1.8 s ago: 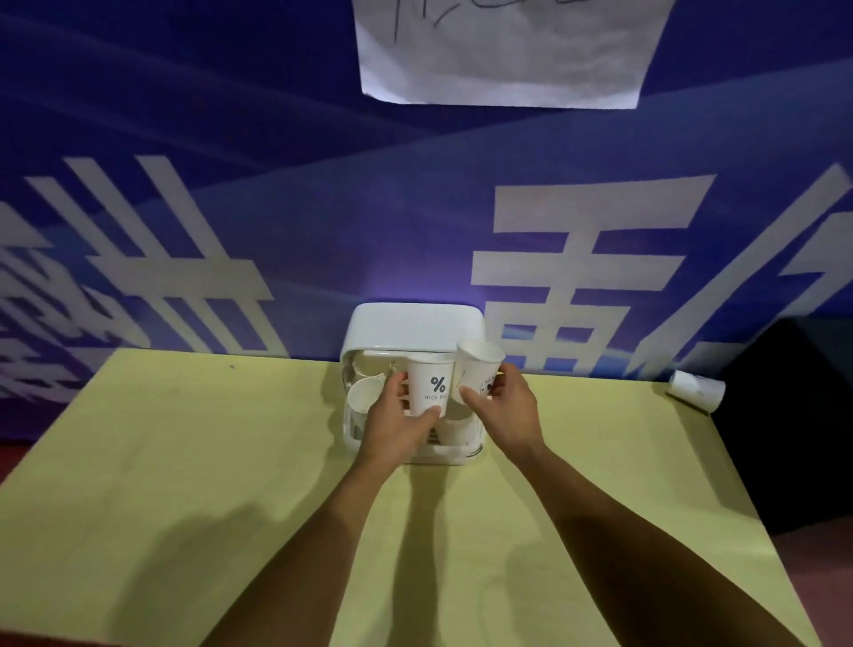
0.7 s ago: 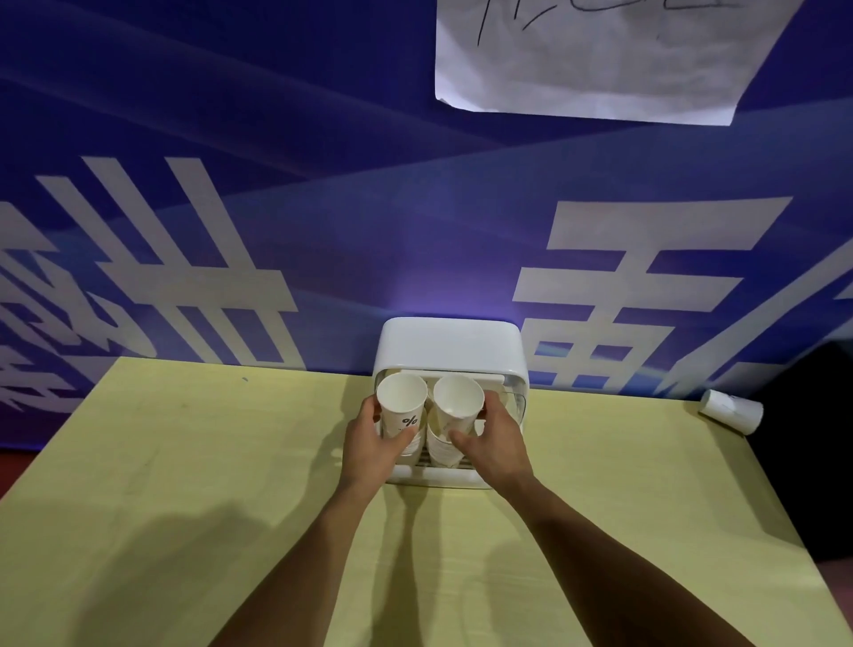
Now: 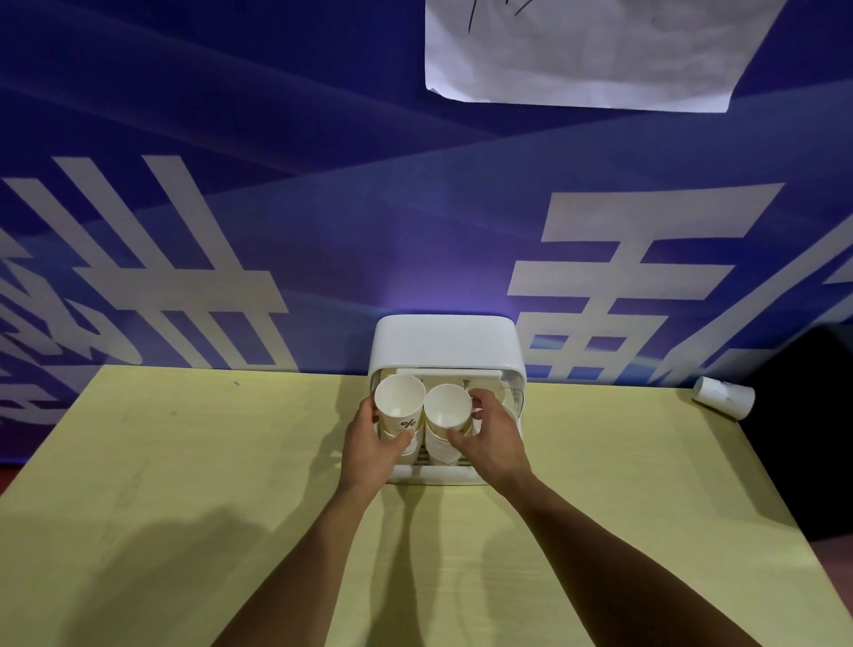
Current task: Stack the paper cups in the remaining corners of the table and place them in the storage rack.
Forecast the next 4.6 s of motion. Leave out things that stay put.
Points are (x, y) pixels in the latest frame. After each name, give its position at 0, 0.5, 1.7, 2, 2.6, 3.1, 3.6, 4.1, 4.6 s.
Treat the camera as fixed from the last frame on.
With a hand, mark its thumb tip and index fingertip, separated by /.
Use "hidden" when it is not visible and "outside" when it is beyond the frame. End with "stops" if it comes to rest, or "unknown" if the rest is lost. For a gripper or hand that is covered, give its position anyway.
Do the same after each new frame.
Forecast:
white paper cup with percent logo: (399, 403) (401, 420) (399, 419) (403, 416) (387, 418) stops
white printed paper cup: (724, 396) (724, 396) (724, 396) (724, 396) (724, 396) (724, 396) (724, 396) (734, 400) (720, 417)
left hand: (413, 431)/(384, 399) (418, 435)/(386, 399) (412, 424)/(393, 401) (432, 419)/(413, 399) (563, 426)/(546, 407) (683, 444)/(657, 410) (729, 414)/(716, 384) (727, 412)/(734, 386) (733, 433)/(709, 407)
right hand: (439, 429)/(467, 391) (438, 436)/(467, 395) (451, 434)/(476, 398) (475, 435)/(497, 405) (596, 445)/(623, 421) (722, 460)/(749, 446) (758, 458)/(773, 449) (759, 481)/(765, 471) (760, 474)/(766, 470)

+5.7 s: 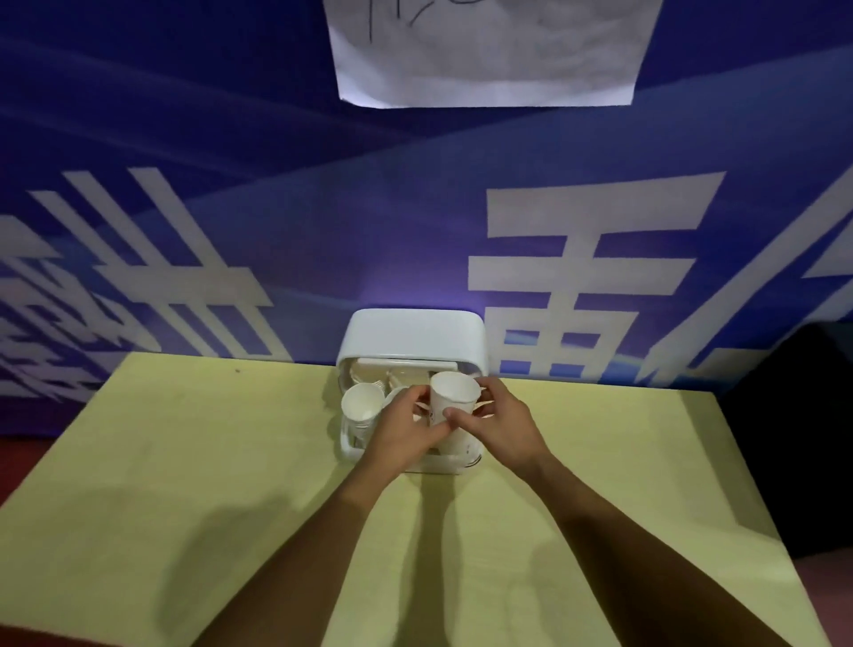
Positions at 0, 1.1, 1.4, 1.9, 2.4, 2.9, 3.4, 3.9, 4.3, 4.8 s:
left hand: (459, 418)/(441, 397) (423, 421)/(426, 392) (427, 426)/(427, 400) (404, 429)/(403, 401) (403, 434)/(402, 401) (405, 433)/(387, 389) (417, 432)/(389, 392) (417, 427)/(394, 386) (398, 429)/(377, 389) (382, 429)/(354, 396)
right hand: (447, 409)/(468, 381) (441, 415)/(461, 378) (437, 419)/(458, 388) (437, 432)/(463, 396) (433, 435)/(465, 397) (429, 419)/(460, 385) (431, 418)/(464, 388) (438, 427)/(471, 394) (433, 449)/(462, 427) (406, 444)/(431, 426)

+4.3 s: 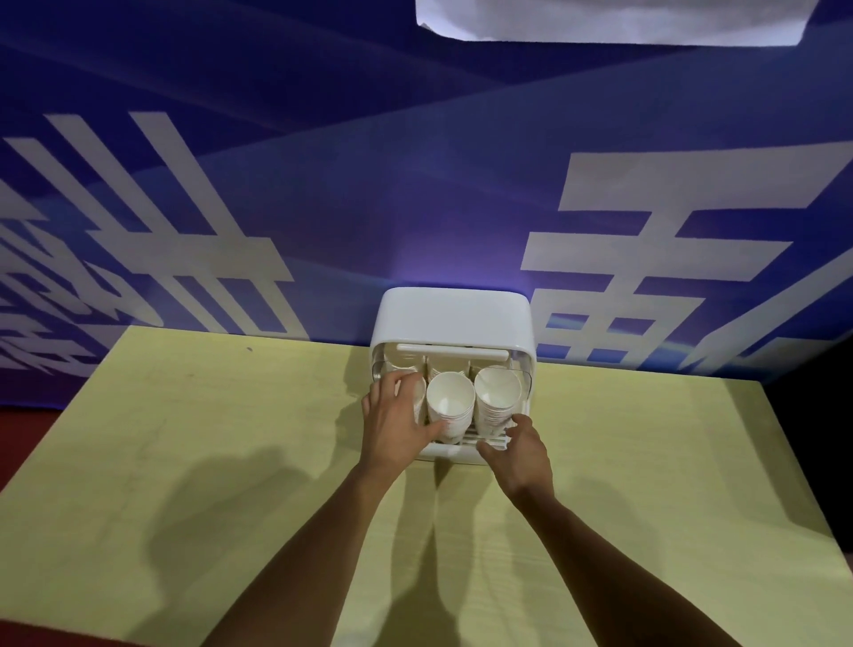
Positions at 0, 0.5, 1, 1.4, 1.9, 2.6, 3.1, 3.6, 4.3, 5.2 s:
clear rack lid with white handle: (452, 351) (452, 351) (452, 351) (452, 351) (452, 351) (451, 353) (449, 365) (451, 380) (450, 370) (451, 381)
left hand: (443, 423)/(418, 379) (425, 423)/(389, 384) (434, 407)/(403, 377) (427, 408)/(395, 375) (422, 425)/(387, 384) (401, 398)/(367, 353) (401, 400)/(377, 365) (402, 416)/(373, 383) (406, 413)/(377, 371) (407, 426)/(373, 385)
right hand: (479, 443)/(508, 420) (452, 440)/(477, 419) (445, 426)/(471, 408) (440, 418)/(461, 400) (456, 423)/(470, 413) (506, 372)/(513, 352) (519, 398)/(517, 381) (520, 422)/(516, 402) (439, 438)/(447, 416) (483, 441)/(470, 427)

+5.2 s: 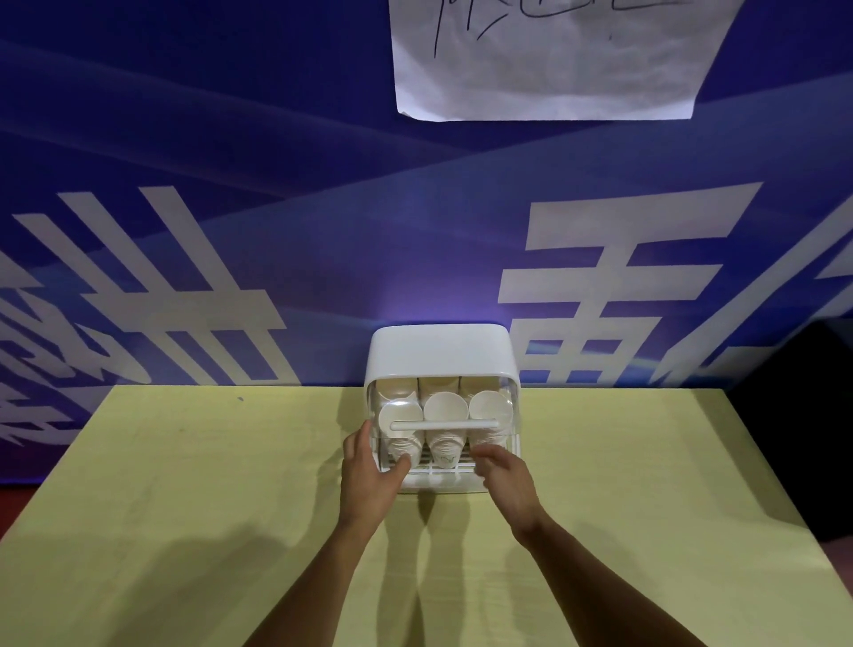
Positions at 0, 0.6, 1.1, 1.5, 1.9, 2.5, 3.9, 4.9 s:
left hand: (406, 458)/(370, 421) (404, 461)/(371, 423) (406, 466)/(374, 429) (406, 463)/(374, 425) (405, 467)/(375, 431) (405, 470)/(374, 430) (403, 443)/(373, 428) (403, 433)/(372, 418)
right hand: (479, 466)/(466, 453) (454, 476)/(444, 447) (489, 462)/(483, 451) (485, 465)/(484, 442) (491, 470)/(487, 450) (461, 466)/(458, 454) (486, 430)/(517, 423) (437, 473)/(445, 451)

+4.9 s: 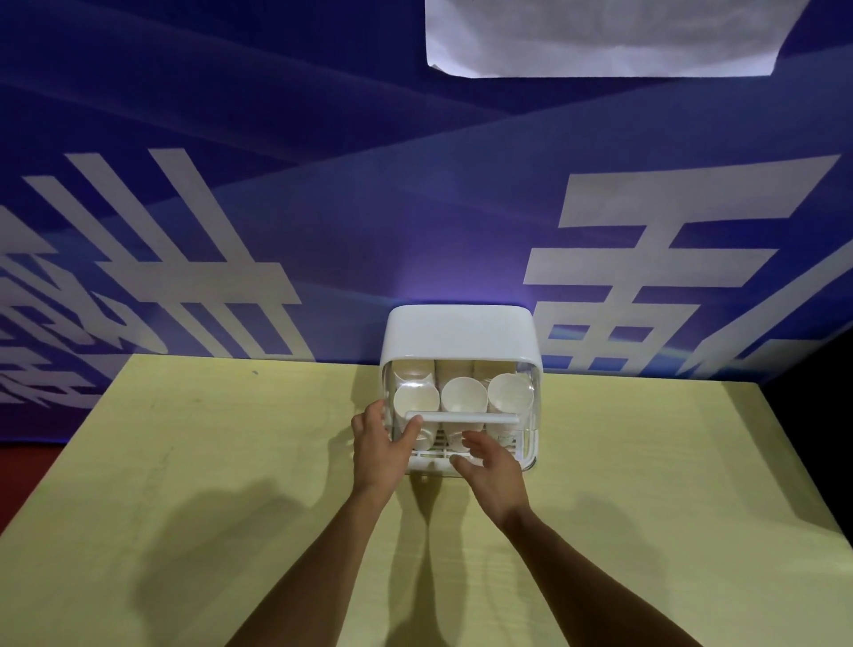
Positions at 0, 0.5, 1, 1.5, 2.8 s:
clear rack lid with white handle: (461, 400) (461, 406) (462, 408) (461, 412) (457, 428)
left hand: (418, 416)/(387, 400) (420, 425)/(388, 405) (420, 431)/(387, 411) (418, 437)/(383, 414) (412, 419)/(384, 396)
right hand: (452, 459)/(461, 436) (447, 455)/(458, 433) (485, 460)/(490, 450) (486, 466)/(491, 454) (518, 443)/(526, 437)

